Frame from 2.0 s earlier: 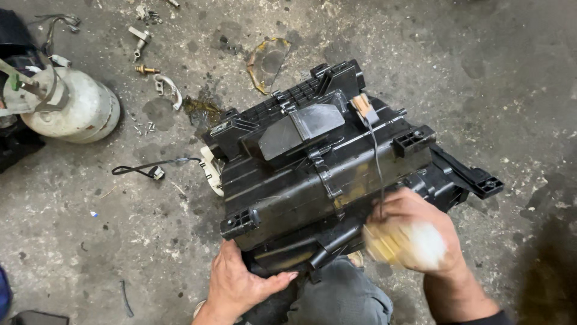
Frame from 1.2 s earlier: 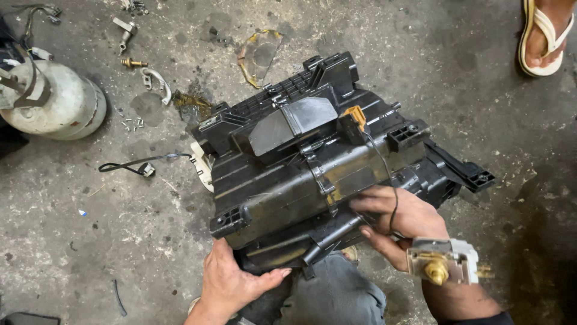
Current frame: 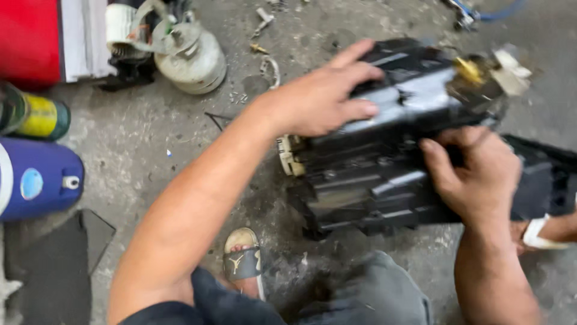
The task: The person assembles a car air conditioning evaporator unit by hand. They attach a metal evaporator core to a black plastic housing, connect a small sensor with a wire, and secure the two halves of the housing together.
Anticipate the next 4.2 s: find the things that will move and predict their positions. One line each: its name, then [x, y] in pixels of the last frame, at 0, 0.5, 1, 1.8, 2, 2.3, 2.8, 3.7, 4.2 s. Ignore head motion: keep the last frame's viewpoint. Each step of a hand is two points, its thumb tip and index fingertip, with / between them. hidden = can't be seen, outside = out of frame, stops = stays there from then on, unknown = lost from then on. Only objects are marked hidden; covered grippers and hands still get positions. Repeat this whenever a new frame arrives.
black plastic evaporator housing: [406, 144] [387, 132] [381, 153] [413, 183] [413, 189] [410, 189] [413, 187] [437, 210] [423, 201]
metal thermostat sensor with brass shaft and wire: [487, 77] [515, 125] [515, 125] [515, 125] [485, 182] [493, 124] [486, 116] [484, 140] [486, 132]
left hand: [371, 112]/[380, 73] [376, 120]/[381, 82] [377, 137]/[383, 94] [428, 196]/[479, 105] [470, 227]/outside [458, 193]/[566, 116] [460, 186]/outside [459, 195]/outside [461, 190]/outside
right hand: [429, 145]/[446, 148] [386, 195]/[440, 172] [360, 222]/[381, 244] [368, 242]/[383, 264] [364, 245]/[385, 268] [367, 236]/[372, 266] [373, 241]/[368, 260] [463, 234]/[473, 226] [429, 212]/[441, 209]

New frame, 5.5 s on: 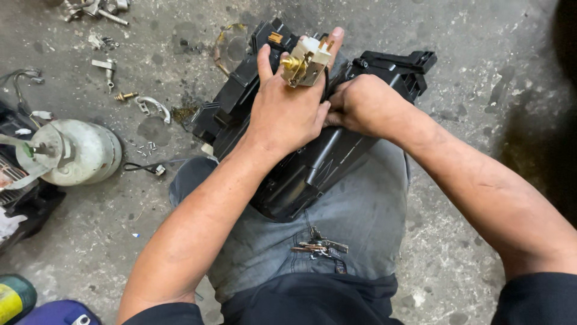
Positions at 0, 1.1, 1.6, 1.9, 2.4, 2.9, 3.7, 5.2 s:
black plastic evaporator housing: [307, 126] [304, 121] [322, 108] [330, 103] [329, 114] [336, 106] [346, 107] [333, 110]
metal thermostat sensor with brass shaft and wire: [307, 61] [279, 50] [265, 61] [269, 68] [301, 95] [298, 100] [298, 93] [249, 32]
left hand: [327, 105]/[336, 30] [309, 98]/[314, 20] [304, 102]/[306, 23] [310, 103]/[309, 23] [326, 116]/[329, 65] [327, 120]/[335, 57] [327, 120]/[342, 54] [290, 93]/[297, 22]
right hand: [328, 125]/[337, 113] [315, 106]/[320, 98] [331, 124]/[334, 104] [333, 129]/[337, 110] [344, 142]/[349, 125] [327, 182]/[327, 142] [316, 212]/[300, 183] [332, 118]/[331, 108]

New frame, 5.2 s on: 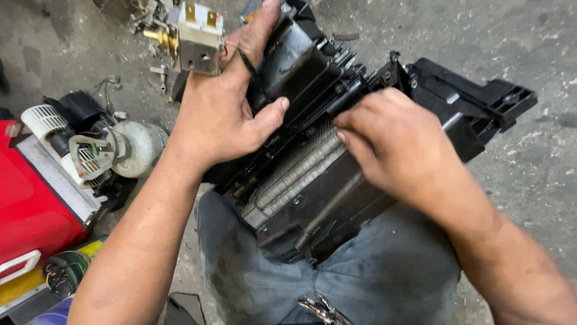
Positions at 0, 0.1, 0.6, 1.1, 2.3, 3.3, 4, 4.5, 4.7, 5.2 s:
black plastic evaporator housing: [334, 131] [331, 134] [322, 140] [309, 136] [298, 130] [302, 126] [313, 135] [314, 135] [314, 134] [301, 141]
metal thermostat sensor with brass shaft and wire: [198, 38] [199, 39] [220, 49] hidden [245, 28] [231, 21] [212, 29] [217, 18] [219, 14] [224, 3]
left hand: [278, 108]/[261, 15] [279, 107]/[264, 17] [289, 94]/[272, 39] [289, 80]/[268, 38] [289, 79]/[265, 11] [279, 74]/[259, 12] [280, 103]/[269, 15] [282, 107]/[271, 0] [280, 106]/[272, 9] [280, 109]/outside
right hand: [335, 141]/[336, 126] [331, 140]/[333, 128] [298, 142]/[326, 137] [294, 132]/[308, 126] [300, 126]/[325, 109] [297, 123]/[322, 100] [298, 122]/[322, 92] [298, 122]/[323, 94] [294, 118]/[324, 95] [284, 139]/[313, 101]

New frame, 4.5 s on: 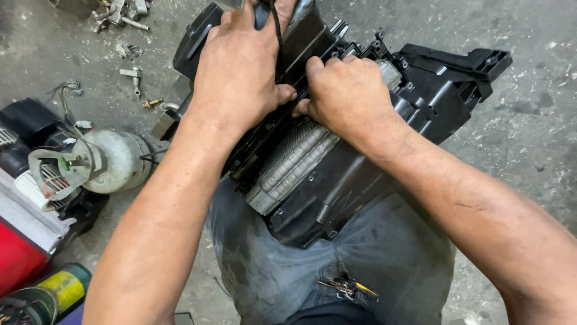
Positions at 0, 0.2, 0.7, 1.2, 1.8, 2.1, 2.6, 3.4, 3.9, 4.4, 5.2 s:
black plastic evaporator housing: [320, 119] [320, 119] [314, 123] [313, 127] [301, 138] [299, 137] [283, 123] [258, 82] [286, 81] [281, 86] [286, 77]
metal thermostat sensor with brass shaft and wire: [228, 3] outside outside outside outside outside outside hidden hidden hidden hidden
left hand: [289, 94]/outside [285, 94]/outside [286, 96]/outside [291, 91]/outside [291, 89]/outside [290, 88]/outside [277, 25]/outside [240, 36]/outside [248, 43]/outside unknown
right hand: [300, 109]/[325, 81] [296, 106]/[325, 82] [300, 122]/[327, 83] [343, 212]/[300, 185] [328, 229]/[290, 200] [321, 231]/[276, 205] [293, 186]/[239, 159] [254, 90]/[241, 11] outside outside outside

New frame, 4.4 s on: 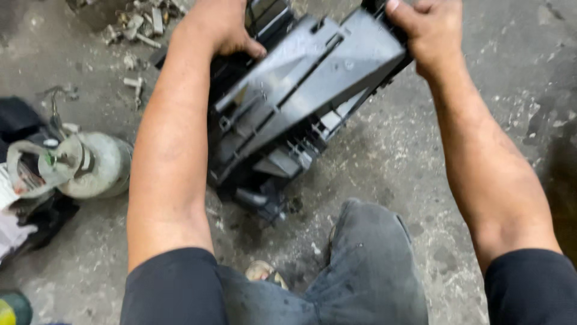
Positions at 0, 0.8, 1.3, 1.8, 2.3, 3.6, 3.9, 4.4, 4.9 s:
right hand: [394, 5]/[406, 30] [403, 9]/[412, 35] [397, 7]/[401, 33] [394, 16]/[399, 39] [393, 19]/[402, 46] [406, 17]/[414, 43] [405, 22]/[417, 48] [310, 38]/[315, 68] [320, 15]/[329, 55]

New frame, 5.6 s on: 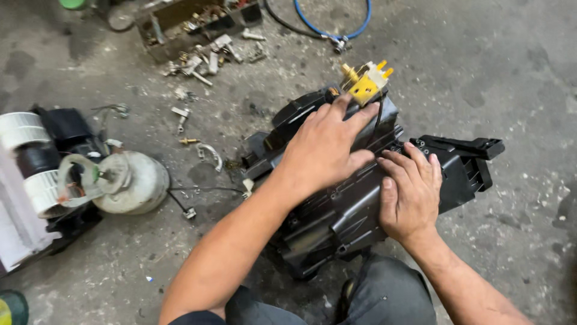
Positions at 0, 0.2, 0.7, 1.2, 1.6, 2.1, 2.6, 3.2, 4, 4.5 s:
black plastic evaporator housing: [361, 181] [370, 189] [383, 204] [376, 201] [374, 207] [369, 210] [370, 212] [363, 210] [360, 206] [352, 198]
metal thermostat sensor with brass shaft and wire: [366, 84] [374, 108] [413, 147] [422, 162] stops
left hand: [363, 157]/[371, 105] [377, 174]/[381, 126] [380, 209]/[387, 159] [387, 216]/[391, 171] [376, 227]/[395, 173] [377, 230]/[403, 174] [377, 228]/[402, 172] [376, 223]/[401, 170] [373, 219]/[395, 158] [369, 215]/[389, 153]
right hand: [387, 179]/[383, 161] [394, 193]/[391, 173] [408, 216]/[423, 189] [412, 255]/[435, 206] [384, 309]/[351, 254] [366, 287]/[359, 266] [378, 317]/[373, 291] [374, 317]/[366, 291] [520, 296]/[488, 278] [488, 210]/[456, 219]

